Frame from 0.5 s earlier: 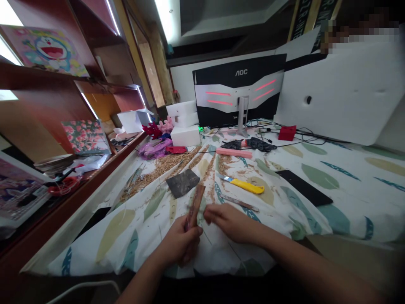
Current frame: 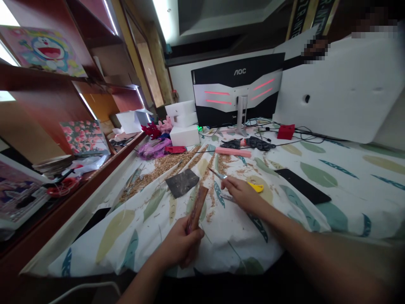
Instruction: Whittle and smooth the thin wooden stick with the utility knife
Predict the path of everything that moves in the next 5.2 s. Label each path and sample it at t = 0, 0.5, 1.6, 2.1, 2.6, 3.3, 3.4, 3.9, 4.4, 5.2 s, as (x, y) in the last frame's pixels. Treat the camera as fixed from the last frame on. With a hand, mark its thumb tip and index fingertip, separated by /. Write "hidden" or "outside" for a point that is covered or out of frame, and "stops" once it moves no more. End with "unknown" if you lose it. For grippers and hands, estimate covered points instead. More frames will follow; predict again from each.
thin wooden stick: (195, 217) (191, 214) (191, 213) (191, 210) (169, 204) (197, 225) (198, 227) (193, 227) (200, 232) (197, 243)
yellow utility knife: (246, 186) (238, 182) (215, 195) (217, 191) (289, 146) (223, 203) (224, 202) (264, 172) (224, 206) (277, 164)
slim red-handled metal file: (222, 178) (240, 190) stops
left hand: (203, 231)/(195, 231) (201, 226)/(194, 227) (200, 226)/(192, 224) (199, 226)/(190, 223) (174, 222)/(164, 226) (209, 245)/(200, 245) (211, 246)/(201, 247) (209, 248)/(198, 252) (217, 251)/(205, 252) (214, 284)/(194, 278)
right hand: (225, 184)/(223, 192) (244, 184)/(241, 182) (214, 201)/(218, 194) (218, 195)/(222, 188) (277, 149)/(277, 149) (225, 200)/(225, 201) (226, 200)/(225, 200) (253, 173)/(256, 177) (225, 203)/(226, 204) (263, 165)/(268, 169)

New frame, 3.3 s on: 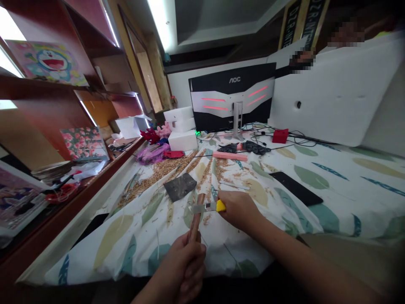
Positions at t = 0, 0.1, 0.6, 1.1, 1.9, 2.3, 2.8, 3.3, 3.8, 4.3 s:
thin wooden stick: (194, 228) (196, 229) (190, 229) (197, 234) (193, 245) (196, 235) (201, 236) (200, 233) (194, 235) (196, 237)
yellow utility knife: (219, 206) (220, 205) (257, 176) (220, 209) (270, 168) (219, 211) (224, 206) (226, 201) (233, 192) (219, 209)
left hand: (206, 247)/(197, 248) (208, 248)/(198, 250) (206, 249)/(195, 254) (214, 253)/(203, 254) (209, 283)/(191, 280) (213, 251)/(201, 255) (216, 259)/(204, 258) (212, 259)/(198, 262) (211, 246)/(201, 250) (215, 251)/(206, 254)
right hand: (222, 203)/(222, 204) (223, 203)/(222, 203) (248, 176)/(251, 180) (222, 206)/(223, 207) (258, 168)/(263, 173) (216, 215)/(219, 213) (226, 202)/(225, 202) (231, 193)/(230, 194) (228, 195)/(231, 197) (218, 210)/(220, 211)

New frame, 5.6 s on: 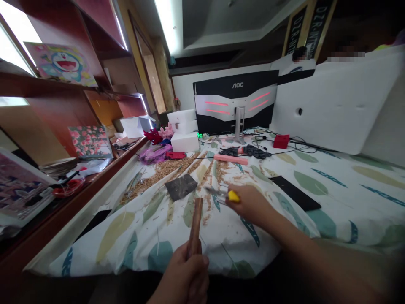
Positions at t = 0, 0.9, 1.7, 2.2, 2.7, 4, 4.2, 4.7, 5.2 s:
thin wooden stick: (195, 236) (197, 238) (199, 236) (193, 237) (199, 239) (198, 240) (198, 238) (196, 247) (198, 243)
yellow utility knife: (232, 196) (220, 211) (228, 202) (227, 205) (221, 210) (225, 206) (227, 204) (274, 169) (224, 213)
left hand: (211, 256)/(199, 258) (211, 260)/(200, 260) (213, 270)/(200, 269) (211, 247)/(201, 253) (216, 254)/(209, 256) (209, 266)/(196, 266) (208, 264)/(196, 263) (207, 290)/(191, 281) (206, 275)/(196, 275)
right hand: (228, 198)/(232, 200) (221, 211)/(221, 211) (238, 190)/(237, 191) (222, 208)/(225, 208) (223, 207)/(222, 208) (227, 203)/(227, 204) (229, 198)/(228, 199) (264, 169)/(270, 173) (225, 213)/(226, 212)

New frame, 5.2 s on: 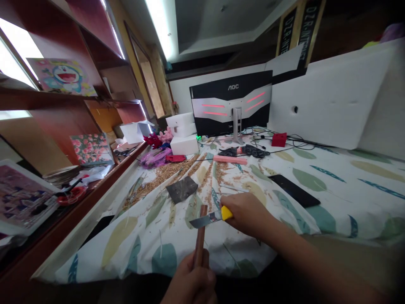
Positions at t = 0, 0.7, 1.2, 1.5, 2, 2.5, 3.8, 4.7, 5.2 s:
thin wooden stick: (200, 244) (193, 246) (191, 236) (194, 239) (198, 253) (193, 239) (195, 242) (212, 263) (194, 242)
yellow utility knife: (225, 213) (258, 172) (219, 210) (222, 205) (269, 169) (218, 212) (227, 204) (245, 174) (219, 211)
left hand: (209, 274)/(200, 275) (205, 280)/(191, 278) (203, 256)/(192, 261) (203, 261)/(190, 269) (212, 289)/(195, 282) (209, 251)/(202, 259) (211, 261)/(202, 265) (214, 291)/(201, 284) (210, 259)/(200, 261)
right hand: (226, 213)/(226, 212) (254, 176)/(259, 177) (219, 213)/(220, 211) (226, 202)/(226, 202) (261, 170)/(266, 173) (215, 217)/(219, 216) (223, 207)/(226, 207) (249, 180)/(250, 181) (217, 216)/(219, 214)

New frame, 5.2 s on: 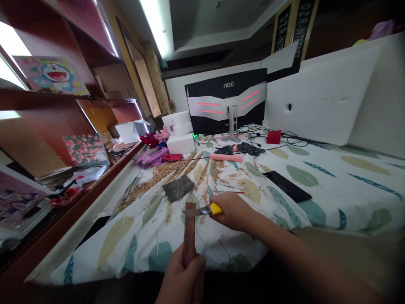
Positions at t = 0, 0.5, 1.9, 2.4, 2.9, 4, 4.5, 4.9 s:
thin wooden stick: (189, 240) (195, 242) (185, 240) (193, 252) (189, 243) (188, 239) (188, 240) (191, 240)
yellow utility knife: (215, 209) (219, 204) (207, 207) (220, 181) (214, 208) (245, 166) (209, 207) (213, 203)
left hand: (205, 256)/(195, 258) (209, 267)/(198, 269) (199, 251)/(194, 255) (204, 268)/(195, 267) (203, 266)/(190, 268) (203, 258)/(194, 262) (204, 257)/(195, 259) (205, 263)/(195, 261)
right hand: (212, 214)/(214, 212) (221, 199)/(220, 201) (205, 215)/(200, 203) (221, 183)/(223, 183) (209, 215)/(211, 207) (246, 167)/(245, 173) (207, 214)/(206, 205) (210, 212)/(210, 201)

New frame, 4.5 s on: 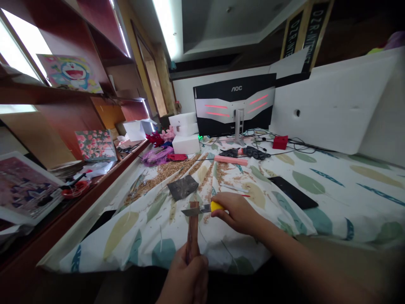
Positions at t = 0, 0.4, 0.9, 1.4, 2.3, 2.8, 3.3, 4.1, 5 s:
thin wooden stick: (192, 237) (195, 238) (191, 239) (186, 234) (192, 238) (193, 245) (197, 246) (195, 243) (193, 239)
yellow utility knife: (215, 207) (218, 204) (215, 201) (227, 189) (218, 198) (221, 207) (224, 208) (224, 198) (220, 207)
left hand: (208, 255)/(198, 256) (209, 260)/(198, 259) (205, 256)/(191, 260) (202, 244)/(191, 256) (208, 264)/(199, 263) (209, 271)/(194, 272) (210, 280)/(196, 276) (202, 263)/(189, 266) (206, 261)/(197, 260)
right hand: (212, 213)/(211, 205) (214, 212)/(214, 201) (211, 206)/(215, 200) (222, 191)/(226, 195) (220, 192)/(222, 191) (216, 214)/(217, 209) (222, 219)/(220, 206) (219, 208)/(219, 196) (216, 214)/(215, 207)

